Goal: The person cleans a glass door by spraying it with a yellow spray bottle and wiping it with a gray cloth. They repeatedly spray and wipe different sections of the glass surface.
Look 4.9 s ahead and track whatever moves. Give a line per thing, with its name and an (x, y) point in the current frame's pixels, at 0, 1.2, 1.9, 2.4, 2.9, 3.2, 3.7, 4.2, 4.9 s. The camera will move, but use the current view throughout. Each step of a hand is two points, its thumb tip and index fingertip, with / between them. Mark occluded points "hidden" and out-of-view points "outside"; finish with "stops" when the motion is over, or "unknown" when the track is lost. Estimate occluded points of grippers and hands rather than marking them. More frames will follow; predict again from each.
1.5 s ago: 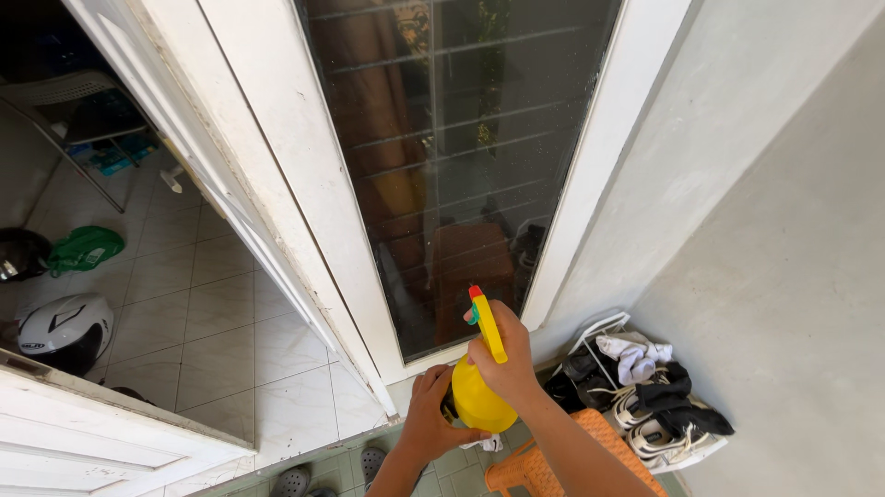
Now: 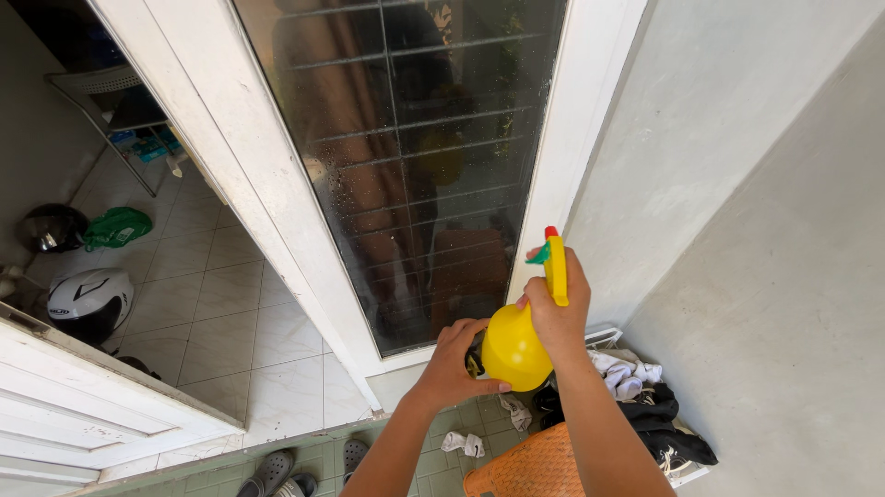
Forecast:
yellow spray bottle: (524, 331) (442, 308) (426, 283) (482, 294) (517, 346) (508, 375) (474, 398) (466, 435) (494, 475)
gray cloth: (474, 360) (412, 355) (398, 342) (439, 343) (473, 383) (468, 410) (446, 438) (442, 475) outside
left hand: (510, 396)/(494, 323) (454, 375)/(421, 310) (435, 352)/(401, 291) (472, 362)/(447, 295) (500, 405)/(489, 341) (497, 431)/(483, 372) (476, 454)/(463, 413) (469, 488)/(454, 447) outside/(467, 468)
right hand: (537, 283)/(534, 256) (427, 263)/(420, 218) (398, 264)/(404, 181) (472, 261)/(482, 201) (518, 309)/(533, 265) (503, 338)/(514, 298) (459, 369)/(467, 325) (445, 403)/(451, 361) (492, 434)/(502, 398)

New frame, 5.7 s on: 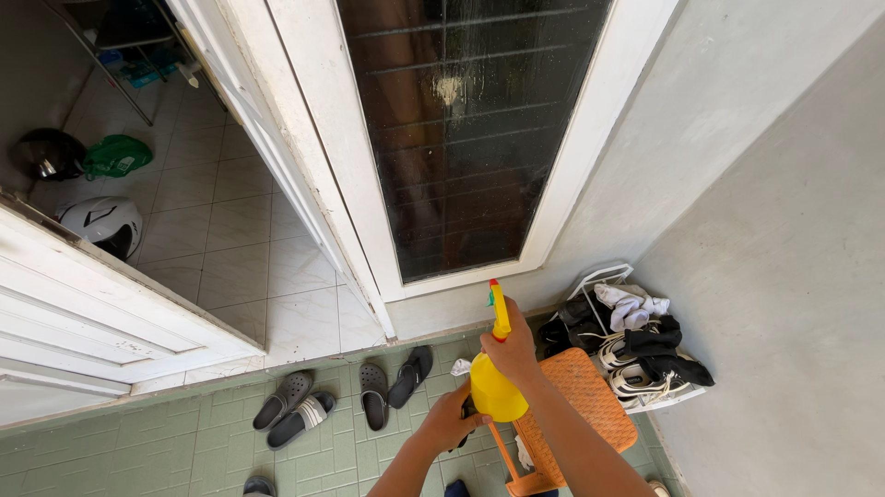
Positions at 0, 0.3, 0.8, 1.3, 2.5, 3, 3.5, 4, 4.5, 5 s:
yellow spray bottle: (498, 373) (488, 375) (498, 369) (505, 344) (618, 132) outside outside outside outside outside
gray cloth: (467, 410) (460, 409) (466, 401) (469, 376) (552, 207) (607, 104) outside outside outside outside
left hand: (493, 423)/(480, 381) (486, 424)/(471, 381) (490, 416)/(473, 372) (497, 387)/(479, 339) (593, 217)/(555, 163) outside outside outside outside outside
right hand: (486, 337)/(493, 299) (477, 338)/(483, 303) (489, 331)/(498, 293) (499, 308)/(508, 264) (628, 73)/outside outside outside outside outside unknown

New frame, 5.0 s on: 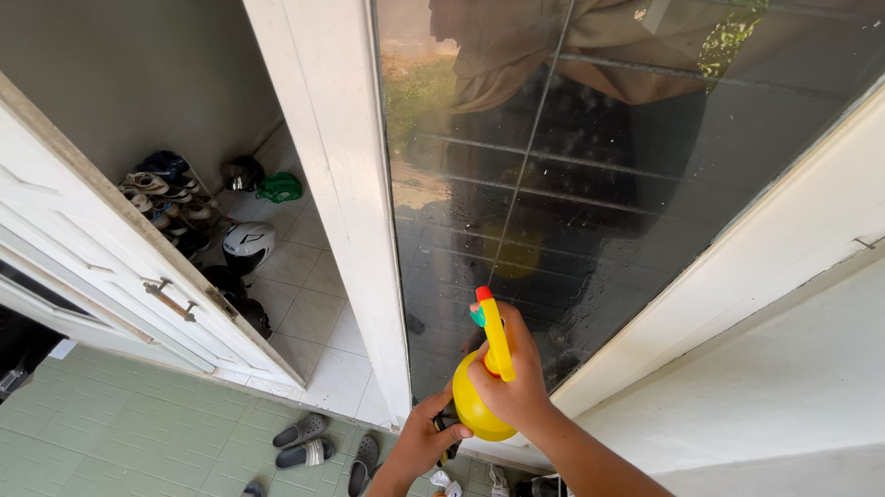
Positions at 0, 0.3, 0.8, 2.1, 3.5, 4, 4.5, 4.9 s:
yellow spray bottle: (485, 381) (475, 382) (512, 381) (664, 377) (526, 312) (548, 324) (607, 358) (622, 379)
gray cloth: (447, 420) (438, 424) (462, 419) (564, 393) (466, 364) (481, 366) (529, 386) (492, 297)
left hand: (474, 433)/(464, 379) (467, 435)/(458, 387) (492, 434)/(479, 373) (599, 418)/(592, 345) (500, 370)/(478, 307) (511, 378)/(497, 316) (558, 406)/(546, 341) (496, 314)/(484, 290)
right hand: (478, 358)/(478, 308) (463, 362)/(465, 309) (510, 362)/(518, 305) (690, 357)/(755, 290) (517, 295)/(536, 220) (543, 302)/(573, 231) (605, 319)/(639, 255) (623, 337)/(651, 277)

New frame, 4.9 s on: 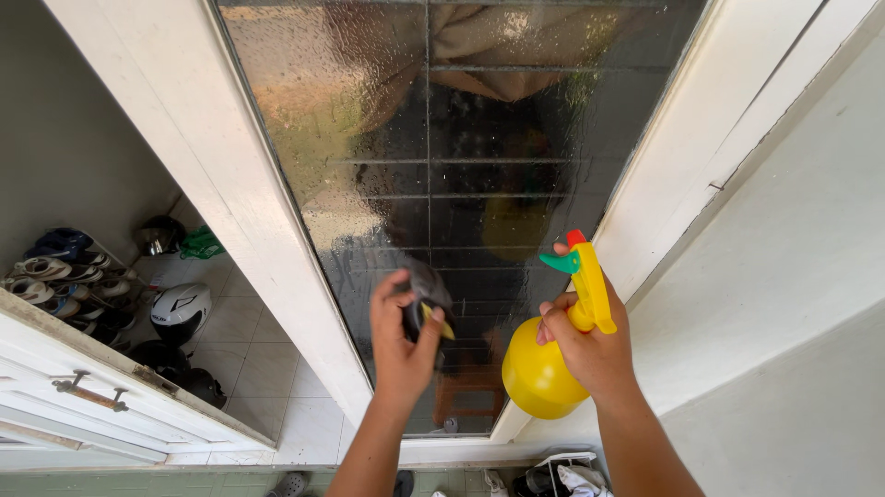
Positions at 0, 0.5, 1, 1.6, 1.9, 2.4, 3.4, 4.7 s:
yellow spray bottle: (553, 348) (574, 378) (578, 364) (551, 322) (541, 332) (550, 362) (551, 350) (608, 298)
gray cloth: (426, 300) (346, 240) (342, 93) (259, 8) (365, 116) (321, 16) (427, 110) (487, 41)
left hand: (434, 314)/(417, 295) (359, 256)/(335, 245) (412, 123)/(355, 72) (374, 33)/outside (434, 145)/(386, 86) (391, 36)/outside (480, 141)/(460, 82) (537, 91)/(520, 17)
right hand: (547, 309)/(558, 249) (573, 336)/(583, 278) (578, 324)/(587, 269) (544, 298)/(551, 240) (521, 302)/(534, 243) (534, 337)/(544, 286) (539, 320)/(534, 263) (606, 249)/(593, 185)

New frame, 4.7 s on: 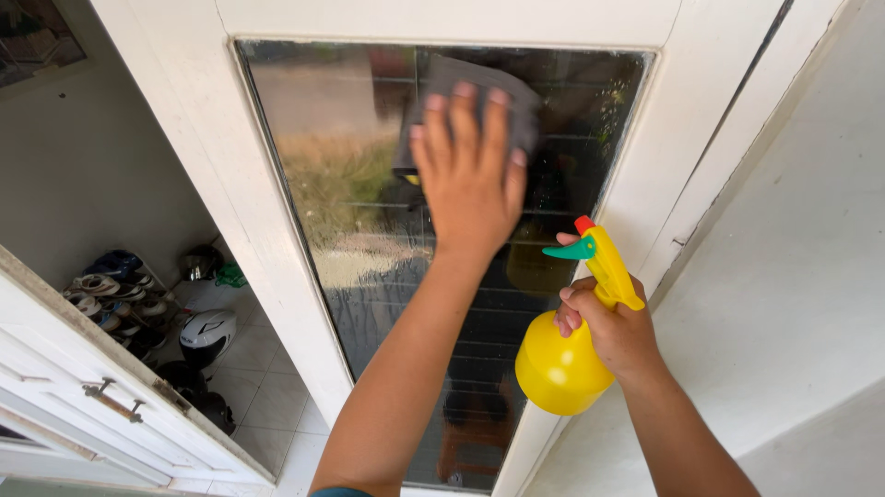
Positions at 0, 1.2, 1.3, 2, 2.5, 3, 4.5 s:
yellow spray bottle: (571, 341) (624, 384) (624, 386) (592, 388) (554, 389) (560, 384) (510, 399)
gray cloth: (470, 115) (542, 117) (557, 115) (533, 119) (532, 120) (460, 112) (296, 110)
left hand: (514, 155)/(496, 98) (538, 138)/(535, 83) (562, 144)/(579, 87) (571, 140)/(602, 72) (565, 133)/(603, 70) (504, 136)/(489, 63) (333, 142)/(306, 72)
right hand: (571, 295)/(562, 237) (620, 337)/(610, 281) (621, 338)/(610, 282) (592, 346)/(581, 288) (554, 347)/(545, 292) (562, 341)/(554, 286) (502, 358)/(496, 305)

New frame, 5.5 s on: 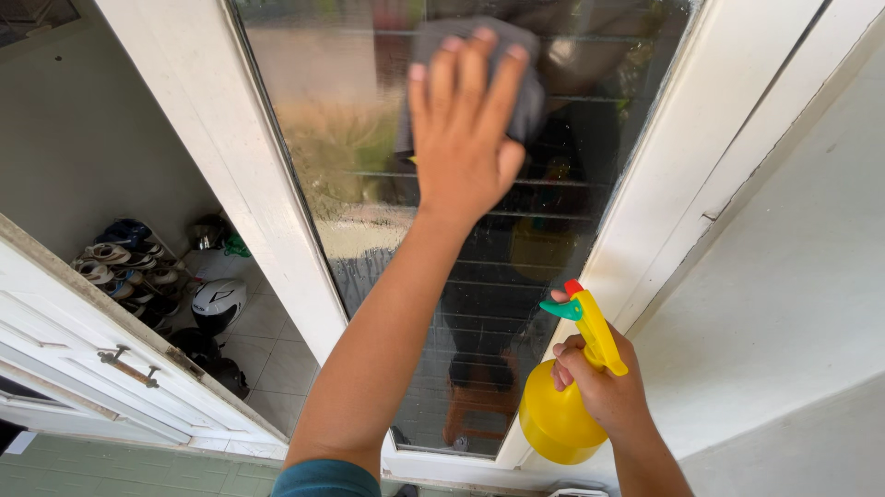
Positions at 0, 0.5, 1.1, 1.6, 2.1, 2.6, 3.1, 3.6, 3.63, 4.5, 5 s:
yellow spray bottle: (567, 392) (579, 401) (601, 411) (619, 409) (615, 405) (638, 391) (646, 395) (636, 394) (636, 394) (641, 405) (636, 405)
gray cloth: (470, 86) (461, 84) (530, 126) (568, 201) (566, 145) (535, 207) (566, 226) (581, 123) (584, 124) (567, 130) (568, 187)
left hand: (501, 134)/(506, 55) (497, 117)/(493, 38) (558, 165)/(585, 100) (585, 237)/(616, 185) (593, 175)/(612, 117) (563, 225)/(565, 187) (588, 248)/(608, 213) (613, 152)/(631, 96) (612, 158)/(632, 102) (591, 163)/(616, 110) (589, 212)/(611, 168)
right hand: (563, 353)/(557, 300) (575, 361)/(567, 308) (592, 368)/(589, 323) (617, 367)/(613, 314) (618, 362)/(612, 307) (645, 349)/(644, 297) (653, 353)/(651, 302) (640, 353)/(635, 300) (639, 353)/(634, 300) (635, 367)/(625, 315) (634, 363)/(625, 313)

